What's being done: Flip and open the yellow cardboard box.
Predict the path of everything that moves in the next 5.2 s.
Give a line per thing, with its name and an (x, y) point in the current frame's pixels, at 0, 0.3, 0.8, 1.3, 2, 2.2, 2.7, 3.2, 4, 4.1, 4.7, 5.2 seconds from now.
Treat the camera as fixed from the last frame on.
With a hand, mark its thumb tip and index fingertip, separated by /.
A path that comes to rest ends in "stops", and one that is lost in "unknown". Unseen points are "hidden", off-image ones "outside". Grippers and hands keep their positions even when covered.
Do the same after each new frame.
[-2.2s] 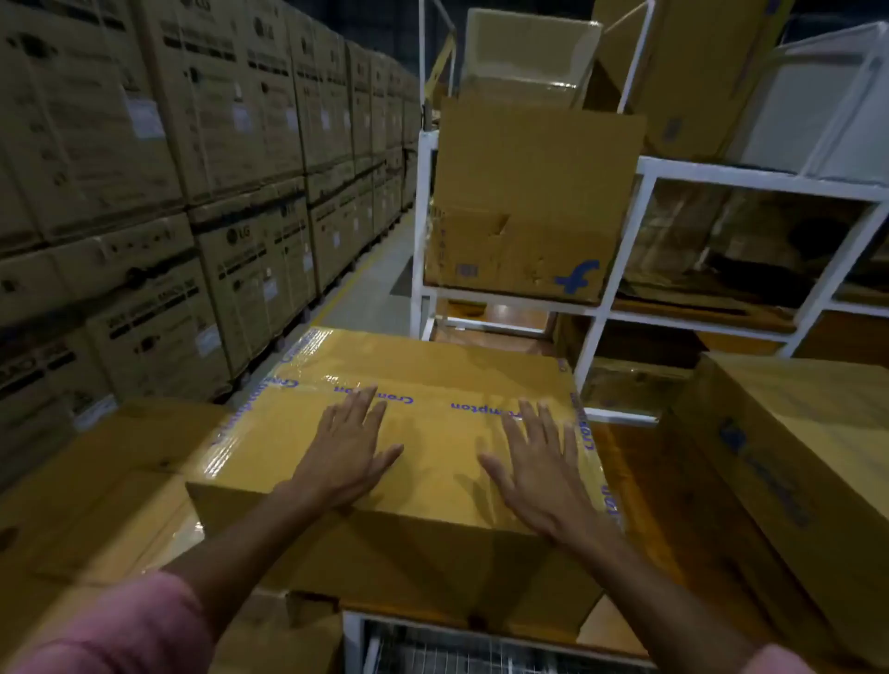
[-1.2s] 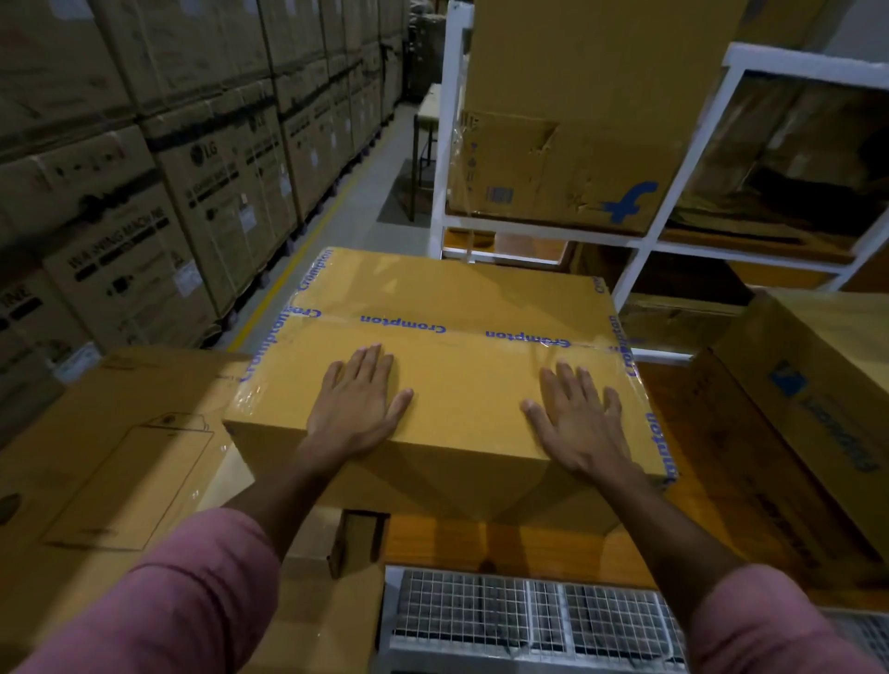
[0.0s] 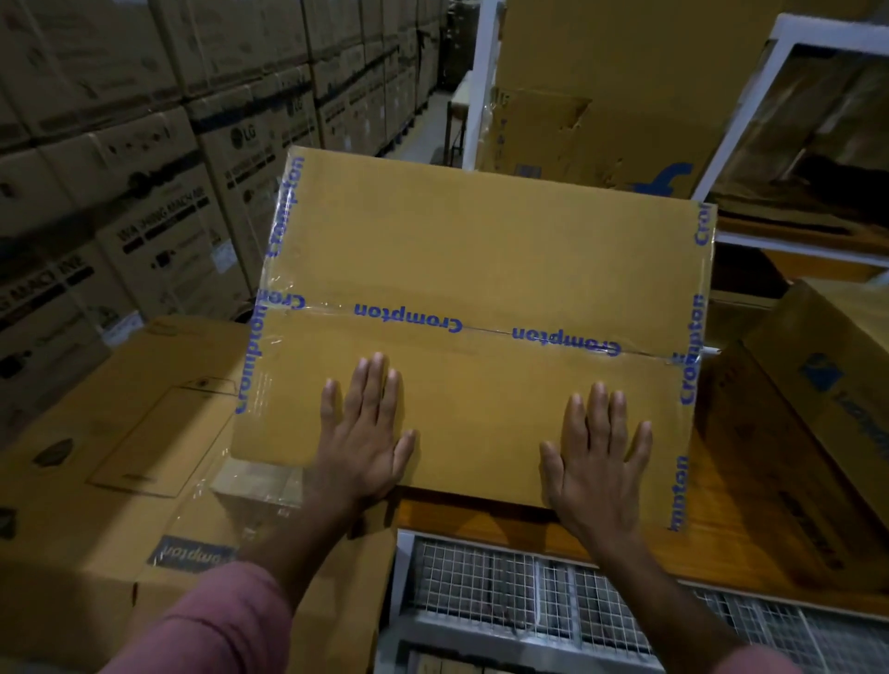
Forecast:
yellow cardboard box with Crompton tape: (475, 333) (478, 317) (480, 302) (483, 299) (488, 296) (492, 289) (513, 332) (505, 411) (470, 415) (468, 408) (459, 388) (477, 401)
left hand: (407, 428)/(386, 371) (412, 411)/(389, 358) (416, 405)/(394, 360) (410, 419)/(391, 382) (434, 204)/(413, 218) (434, 199)/(411, 215) (447, 332)/(423, 262) (442, 461)/(418, 376) (438, 477)/(418, 393) (438, 464)/(418, 386) (430, 398)/(420, 373) (462, 248)/(427, 259)
right hand: (553, 443)/(585, 400) (549, 425)/(581, 384) (538, 414)/(572, 379) (513, 431)/(530, 396) (575, 230)/(587, 235) (594, 231)/(617, 247) (635, 360)/(667, 311) (615, 478)/(663, 430) (553, 443)/(558, 418) (549, 432)/(554, 407) (488, 359)/(506, 334) (550, 247)/(555, 262)

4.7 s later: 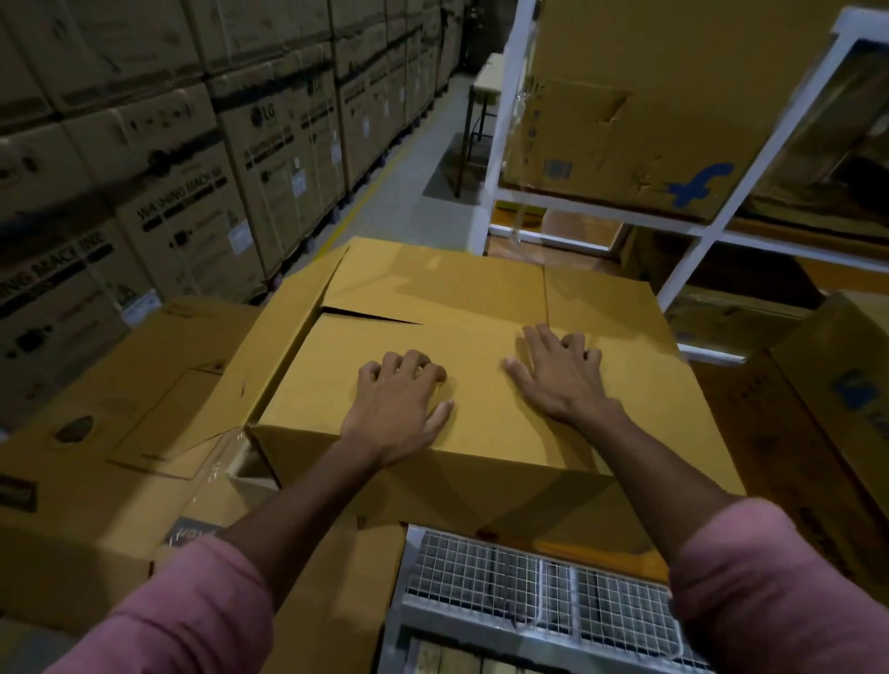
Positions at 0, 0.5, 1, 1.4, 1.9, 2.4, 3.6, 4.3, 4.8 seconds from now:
yellow cardboard box with Crompton tape: (479, 389) (502, 407) (507, 443) (482, 445) (452, 416) (434, 434) (436, 430) (461, 464) (467, 497)
left hand: (451, 399)/(441, 372) (496, 251)/(458, 259) (507, 420)/(501, 410) (481, 480)/(465, 443) (436, 474)/(428, 470) (454, 456)/(430, 465) (517, 492)/(497, 463) (492, 537)/(472, 525) (497, 559)/(465, 547)
right hand: (510, 360)/(528, 335) (587, 252)/(590, 268) (560, 447)/(538, 429) (537, 514)/(533, 458) (515, 498)/(518, 476) (500, 460)/(535, 396) (605, 459)/(608, 442) (584, 558)/(591, 536) (606, 590)/(591, 555)

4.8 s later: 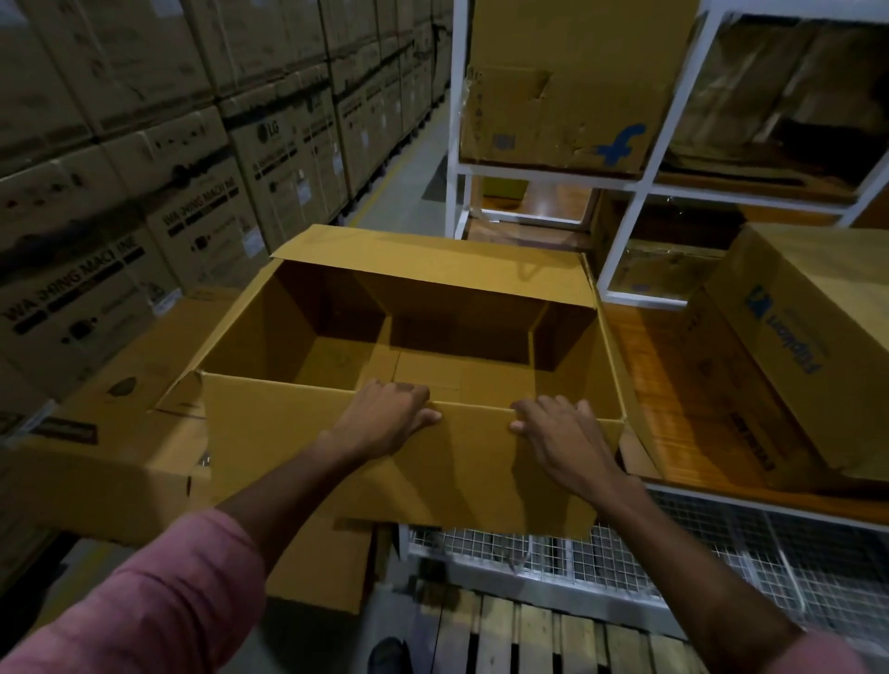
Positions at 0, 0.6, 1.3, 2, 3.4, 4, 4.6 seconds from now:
yellow cardboard box with Crompton tape: (417, 368) (411, 400) (426, 388) (423, 392) (429, 346) (432, 344) (420, 319)
left hand: (439, 409)/(419, 409) (437, 336)/(425, 306) (436, 262)/(424, 218) (441, 275)/(431, 236) (390, 391)/(376, 370) (392, 384)/(377, 363) (497, 343)/(480, 304)
right hand: (514, 419)/(516, 414) (461, 356)/(464, 325) (469, 260)/(477, 225) (472, 277)/(481, 244) (467, 407)/(476, 382) (465, 402)/(475, 379) (523, 340)/(548, 305)

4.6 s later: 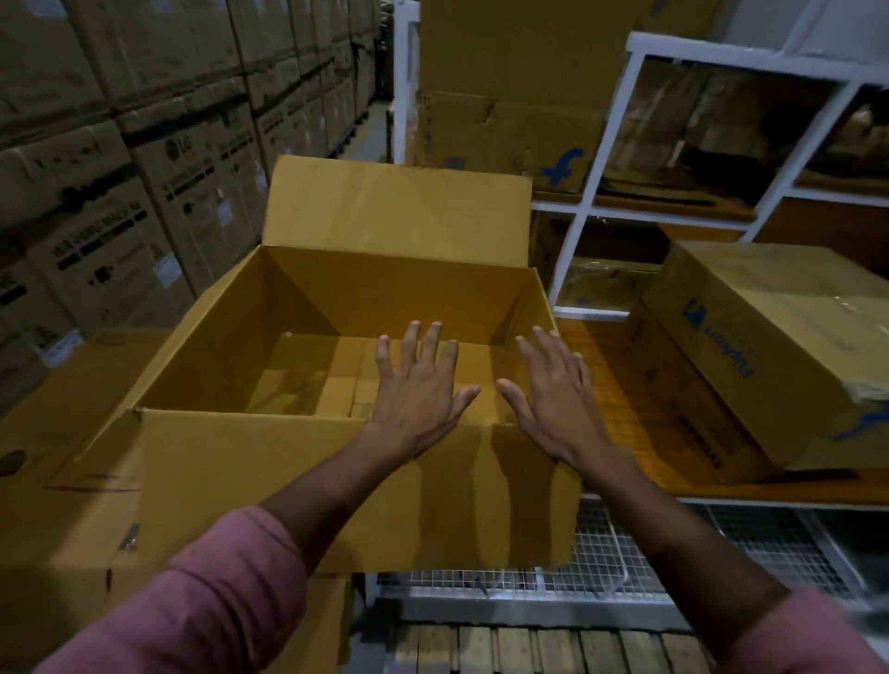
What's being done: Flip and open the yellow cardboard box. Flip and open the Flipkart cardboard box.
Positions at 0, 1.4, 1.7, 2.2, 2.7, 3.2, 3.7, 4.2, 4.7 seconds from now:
brown Flipkart cardboard box: (785, 341) (796, 361) (760, 377) (704, 364) (705, 366) (722, 360) (706, 358) (701, 354) (716, 362)
left hand: (477, 382)/(452, 341) (832, 333)/(789, 300) (800, 306)/(758, 287) (755, 276)/(705, 259) (728, 287)/(679, 274) (743, 297)/(689, 288) (733, 286)/(698, 278) (734, 284)/(693, 264) (740, 294)/(692, 268)
right hand: (504, 378)/(522, 337) (877, 334)/(870, 335) (877, 303)/(876, 295) (855, 289)/(843, 288) (848, 314)/(842, 304) outside/(878, 326) (873, 340)/(862, 325) (877, 327)/(867, 319) (882, 313)/(862, 302)

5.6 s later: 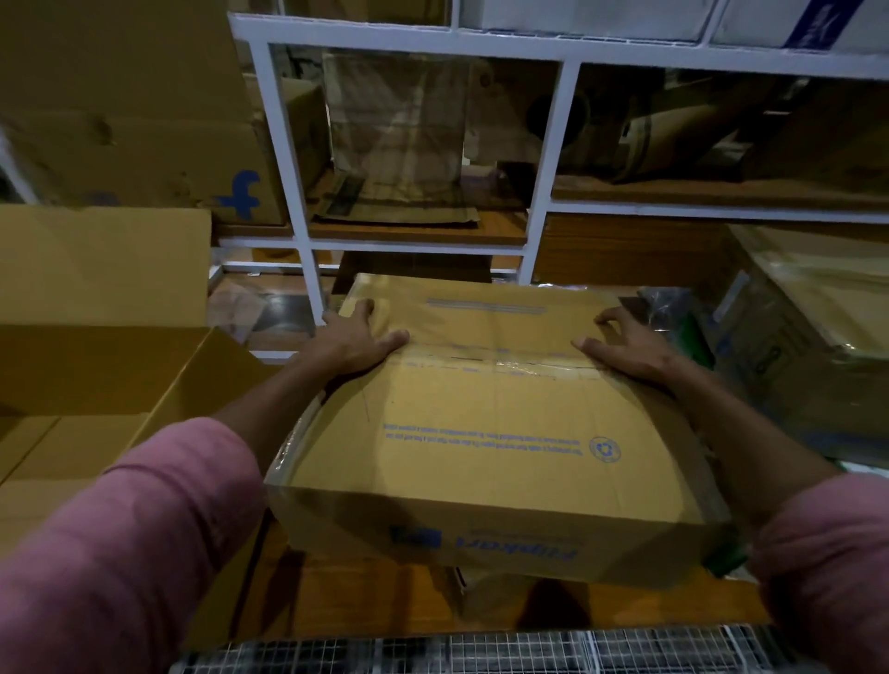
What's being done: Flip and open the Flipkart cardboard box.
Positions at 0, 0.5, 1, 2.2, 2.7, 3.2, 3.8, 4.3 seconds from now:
brown Flipkart cardboard box: (500, 424) (477, 290) (463, 318) (500, 469) (477, 486) (481, 474) (476, 464) (488, 448)
left hand: (407, 332)/(364, 299) (375, 266)/(315, 212) (326, 283)/(281, 162) (269, 545)/(219, 522) (294, 582)/(253, 503) (332, 579)/(305, 500) (481, 588)/(477, 500) (390, 435)/(367, 381)
right hand: (577, 339)/(596, 322) (596, 274)/(655, 226) (592, 300)/(664, 173) (685, 562)/(785, 566) (595, 588)/(662, 577) (623, 585)/(640, 576) (486, 456)/(454, 435) (447, 447)/(443, 417)

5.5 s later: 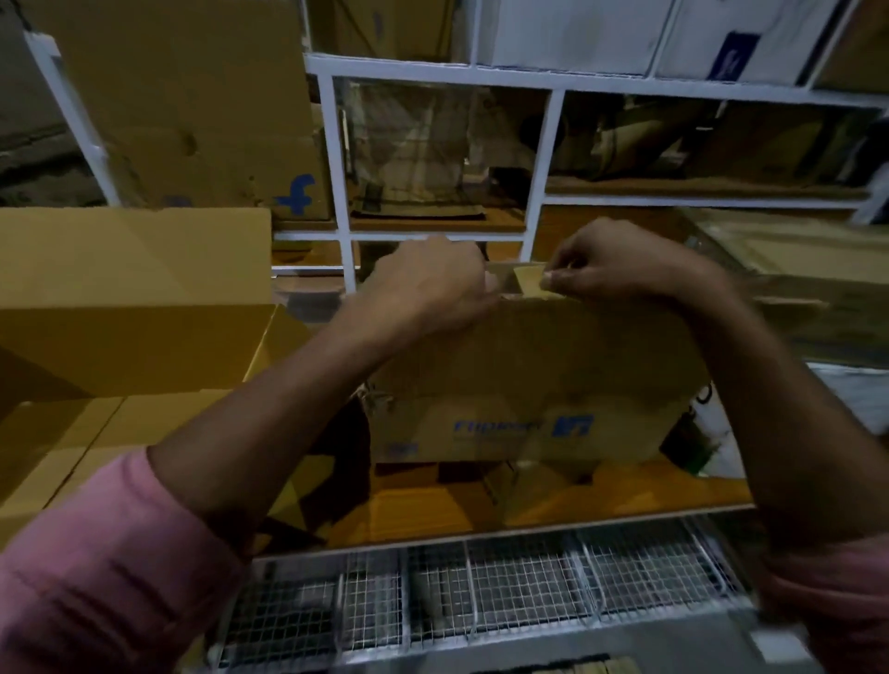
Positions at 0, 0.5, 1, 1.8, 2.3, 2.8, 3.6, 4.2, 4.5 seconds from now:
brown Flipkart cardboard box: (528, 368) (494, 397) (496, 375) (495, 386) (495, 388) (502, 353) (229, 265) outside outside
left hand: (490, 269)/(463, 291) (477, 422)/(461, 401) (447, 406)/(440, 397) (437, 425)/(399, 387) (427, 459)/(393, 390) (420, 417)/(386, 367) (70, 336)/outside outside outside
right hand: (541, 276)/(541, 282) (513, 414)/(500, 397) (525, 351)/(552, 326) (611, 380)/(620, 372) (606, 463)/(639, 392) (608, 426)/(642, 393) (391, 386)/(453, 344) (4, 416)/(61, 356) (2, 441)/(57, 389)

